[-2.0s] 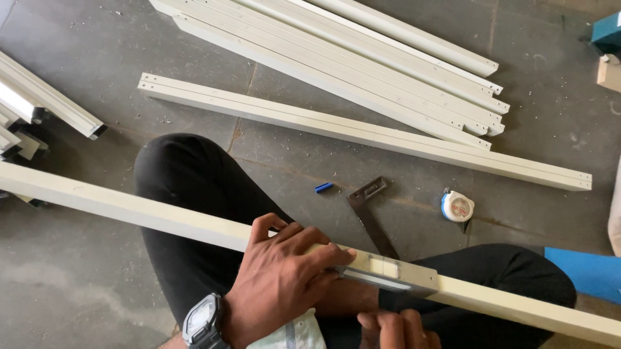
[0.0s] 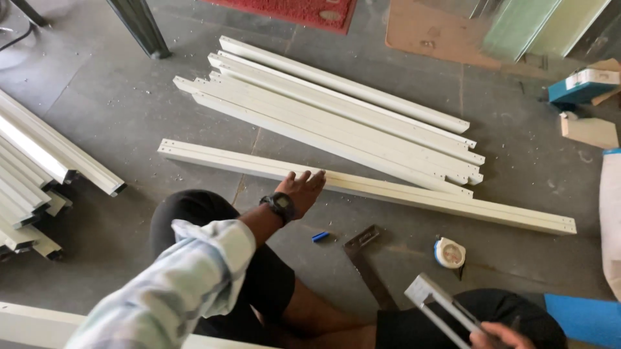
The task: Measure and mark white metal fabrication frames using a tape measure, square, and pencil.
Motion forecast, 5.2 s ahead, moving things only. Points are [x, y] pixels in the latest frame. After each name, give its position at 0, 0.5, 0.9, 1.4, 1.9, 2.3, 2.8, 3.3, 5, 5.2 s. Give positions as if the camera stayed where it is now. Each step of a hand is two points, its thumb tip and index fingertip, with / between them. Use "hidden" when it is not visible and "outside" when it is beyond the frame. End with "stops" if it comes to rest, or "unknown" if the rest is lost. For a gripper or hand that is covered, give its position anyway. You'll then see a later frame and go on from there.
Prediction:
long white metal bar: [363, 192] [354, 199] [310, 205] [293, 299] [262, 277] [272, 276] [274, 276] [269, 274] [263, 265] [268, 267]
slotted metal marking template: [446, 312] [428, 310] [407, 308] [371, 305] [364, 309] [364, 309] [360, 306] [355, 303] [356, 288] [360, 289]
black marking pen: [514, 327] [492, 323] [469, 319] [428, 312] [418, 314] [419, 314] [389, 336] [388, 334] hidden [370, 337]
left hand: [305, 198]/[324, 176] [319, 191]/[324, 186] [330, 210]/[330, 200] [289, 303]/[294, 277] [304, 313]/[314, 280] [307, 312]/[328, 296] [311, 311]/[322, 301] [310, 311]/[322, 299] [313, 294]/[324, 283] [319, 297]/[321, 281]

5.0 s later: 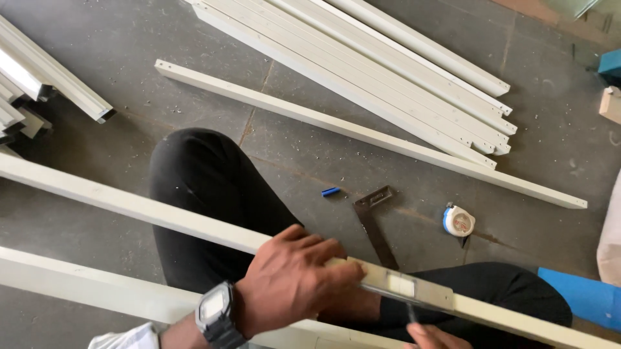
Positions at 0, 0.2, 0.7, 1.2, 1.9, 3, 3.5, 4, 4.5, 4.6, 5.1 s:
long white metal bar: [306, 257] [314, 262] stops
black marking pen: hidden [386, 320] [380, 315] [378, 312] [410, 317] [401, 330] [422, 328] [377, 328] [423, 331] [417, 329] [443, 318]
left hand: [348, 284]/[361, 272] [355, 289]/[359, 271] stops

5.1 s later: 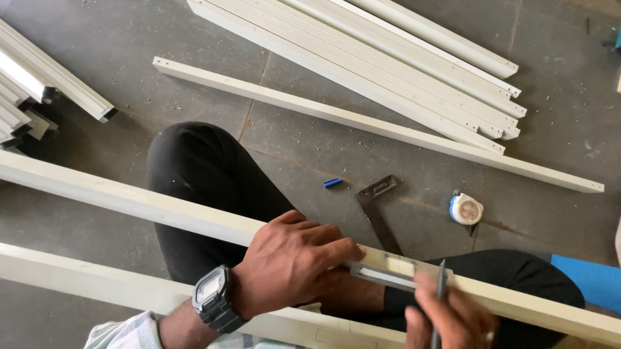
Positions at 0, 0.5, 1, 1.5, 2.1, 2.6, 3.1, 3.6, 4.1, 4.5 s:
long white metal bar: [310, 249] [310, 304] stops
long white metal bar: [374, 126] [374, 126] [374, 126] [359, 118] [326, 242] [310, 228] stops
slotted metal marking template: [400, 269] [400, 297] [449, 286] [444, 285] [405, 264] [395, 270] [396, 271] [398, 270] stops
black marking pen: [440, 301] [453, 310] [504, 310] [496, 304] [475, 283] [444, 283] [443, 286] [441, 286] [452, 290] [417, 301]
left hand: [351, 272]/[354, 254] [328, 309]/[340, 250] [341, 140]/[355, 99] [356, 121]/[355, 118] [281, 236]/[289, 217] [336, 263]/[348, 229] [333, 266]/[364, 255] [328, 267]/[366, 251] [331, 266]/[365, 251] [332, 264]/[362, 251]
right hand: [407, 305]/[419, 285] [429, 299]/[429, 292] [484, 297]/[491, 298] [472, 303]/[483, 298] [432, 286]/[459, 278] [406, 288]/[432, 275] [405, 294]/[430, 277] [406, 290]/[429, 275] [420, 296]/[436, 275] [403, 294]/[414, 283]

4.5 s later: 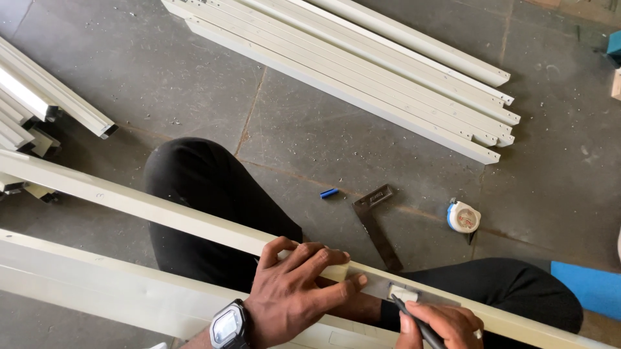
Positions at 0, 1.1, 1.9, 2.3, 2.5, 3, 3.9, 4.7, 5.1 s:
long white metal bar: [310, 260] [305, 259] [305, 259] [304, 255] [310, 246] [313, 248] [318, 249] stops
slotted metal marking template: [402, 293] [398, 293] [396, 291] [400, 287] [404, 277] [407, 276] [409, 277] stops
black marking pen: [419, 323] [436, 330] [415, 328] [450, 323] [398, 324] [382, 315] [386, 309] [424, 334] [379, 324]
left hand: [334, 291]/[362, 278] [334, 292]/[361, 278] [332, 292]/[359, 280] [335, 284]/[364, 271] [352, 274]/[363, 257] [356, 277]/[361, 259] [359, 279]/[364, 259] [356, 279]/[364, 260] [361, 281]/[366, 260]
right hand: [406, 315]/[415, 304] [423, 335]/[437, 315] [393, 323]/[413, 309] [428, 341]/[440, 326] [388, 331]/[398, 316] [372, 313]/[384, 299] [369, 314]/[371, 300] [405, 315]/[430, 311] [361, 314]/[378, 307]

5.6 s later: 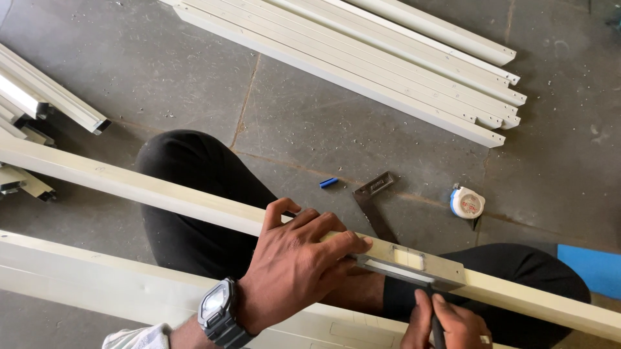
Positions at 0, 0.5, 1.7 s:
long white metal bar: [315, 238] [317, 238] [314, 279]
slotted metal marking template: [408, 264] [411, 266] [504, 272]
black marking pen: [435, 318] [397, 310] [571, 341]
left hand: [353, 265]/[363, 245] [356, 268]/[365, 247] [357, 328]/[348, 263]
right hand: [417, 299]/[433, 296] [390, 306]/[392, 293] [550, 301]/[550, 294]

